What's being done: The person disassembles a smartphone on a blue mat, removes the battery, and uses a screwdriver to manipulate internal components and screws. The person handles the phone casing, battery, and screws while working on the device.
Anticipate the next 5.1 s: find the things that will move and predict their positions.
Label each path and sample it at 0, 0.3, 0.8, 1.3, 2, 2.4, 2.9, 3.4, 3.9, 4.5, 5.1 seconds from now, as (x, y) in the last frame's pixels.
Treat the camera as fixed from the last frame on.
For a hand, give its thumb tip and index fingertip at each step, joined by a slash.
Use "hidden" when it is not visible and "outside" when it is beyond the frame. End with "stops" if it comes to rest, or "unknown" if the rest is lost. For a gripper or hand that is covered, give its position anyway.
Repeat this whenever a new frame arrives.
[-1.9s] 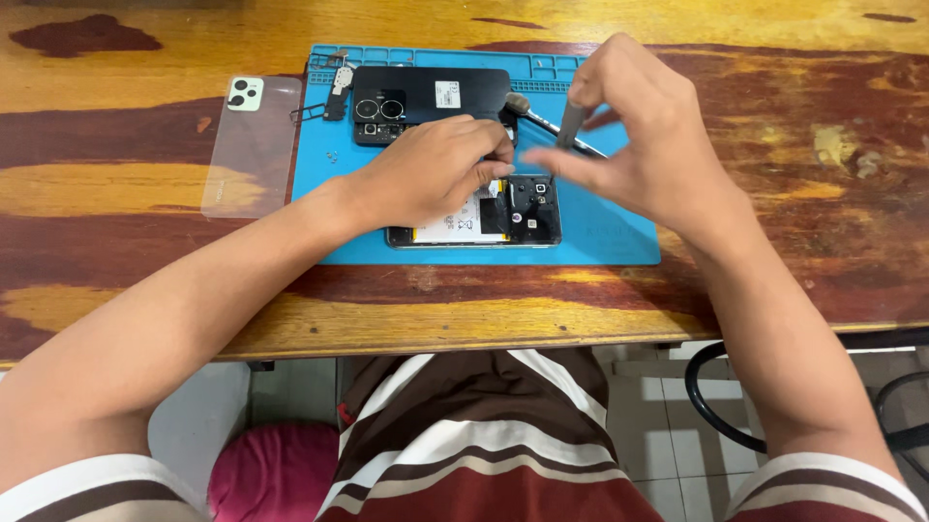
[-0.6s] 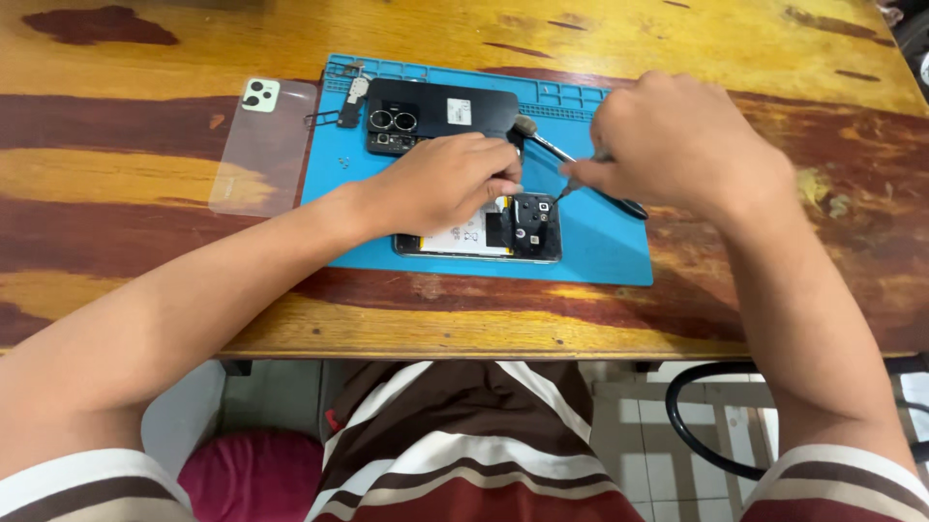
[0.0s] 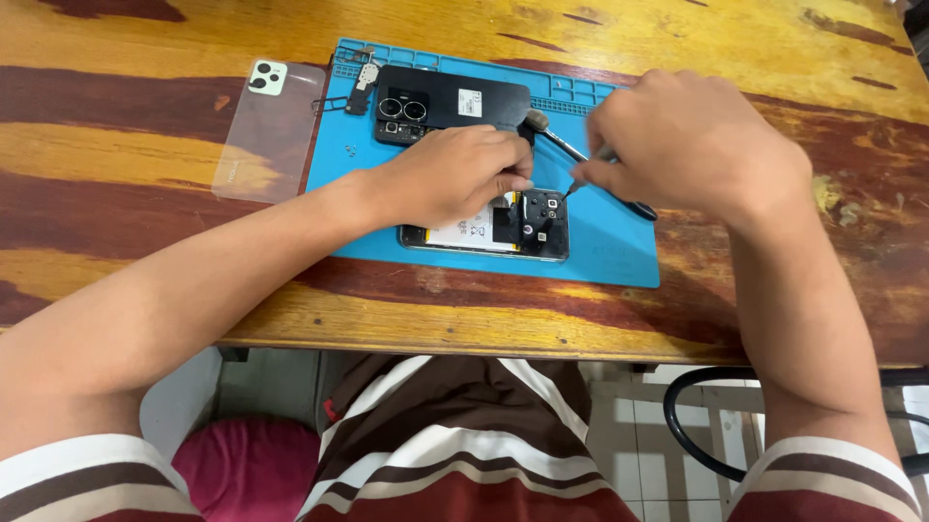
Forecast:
gray precision screwdriver: (597, 164) (592, 171) (588, 166) (578, 181) (574, 183) (575, 182) (585, 172) (586, 175) (598, 119) (627, 117) (643, 178)
left hand: (526, 187)/(516, 176) (525, 188)/(517, 176) (524, 189)/(514, 178) (523, 188)/(514, 178) (524, 190)/(512, 178) (523, 196)/(514, 178) (520, 207)/(508, 186) (532, 171)/(525, 174) (511, 123)/(517, 143) (531, 151)/(529, 163) (573, 259)/(566, 239)
right hand: (588, 175)/(620, 165) (585, 180)/(627, 167) (580, 184)/(621, 161) (580, 176)/(629, 152) (576, 181)/(618, 156) (582, 178)/(628, 153) (592, 195)/(583, 155) (576, 198)/(592, 169) (571, 139)/(594, 106) (596, 144)/(636, 108) (612, 181)/(694, 142)

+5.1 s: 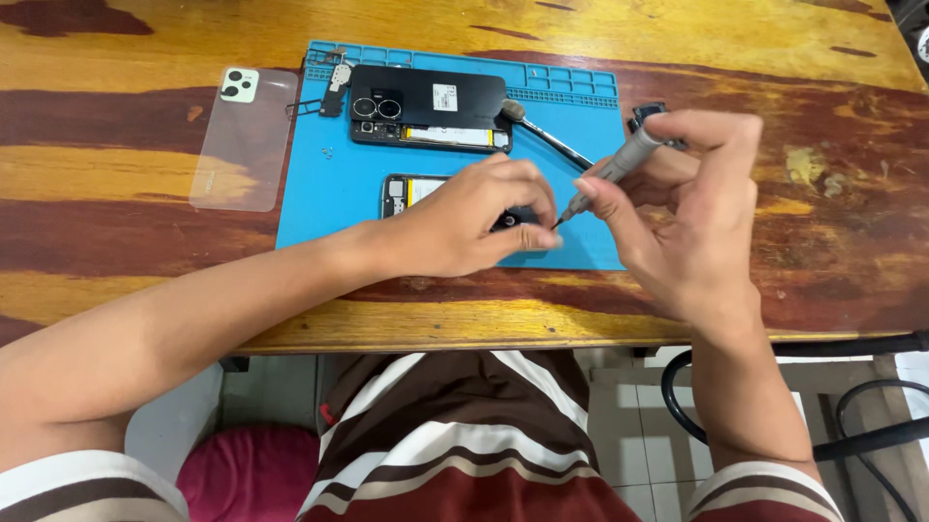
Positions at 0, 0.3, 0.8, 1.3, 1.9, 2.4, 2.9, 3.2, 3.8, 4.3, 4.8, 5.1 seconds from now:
gray precision screwdriver: (615, 168) (597, 185) (588, 195) (578, 205) (585, 216) (580, 211) (582, 210) (577, 214) (580, 214) (577, 209) (631, 227) (611, 244)
left hand: (553, 252)/(546, 232) (539, 307)/(536, 243) (539, 305)/(534, 244) (537, 302)/(538, 237) (365, 102)/(359, 88) (323, 162)/(325, 137) (331, 137)/(326, 127) (322, 169)/(321, 148) (333, 149)/(328, 138) (405, 156)/(405, 151) (499, 227)/(496, 224) (493, 249)/(491, 240)
right hand: (586, 172)/(664, 129) (571, 194)/(632, 157) (569, 204)/(620, 171) (578, 222)/(604, 196) (597, 210)/(626, 209) (595, 211)/(623, 200) (591, 218)/(616, 203) (586, 219)/(610, 205) (580, 225)/(610, 203) (568, 225)/(603, 193) (624, 227)/(715, 215) (606, 239)/(697, 243)

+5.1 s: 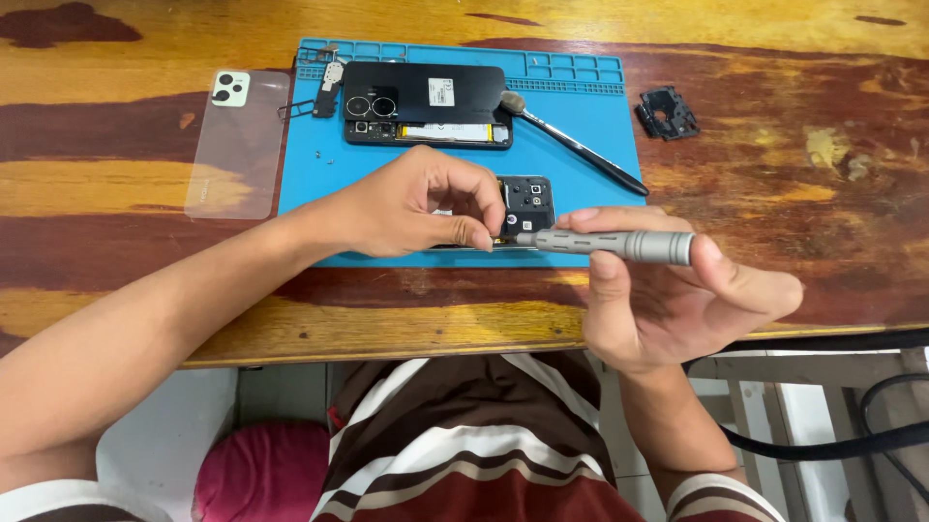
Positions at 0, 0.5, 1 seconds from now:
gray precision screwdriver: (607, 244) (599, 245) (579, 210)
left hand: (490, 249)/(488, 240) (494, 247)/(493, 241) (500, 296)/(506, 242)
right hand: (602, 238)/(695, 241) (594, 238)/(672, 244) (569, 221)/(628, 194)

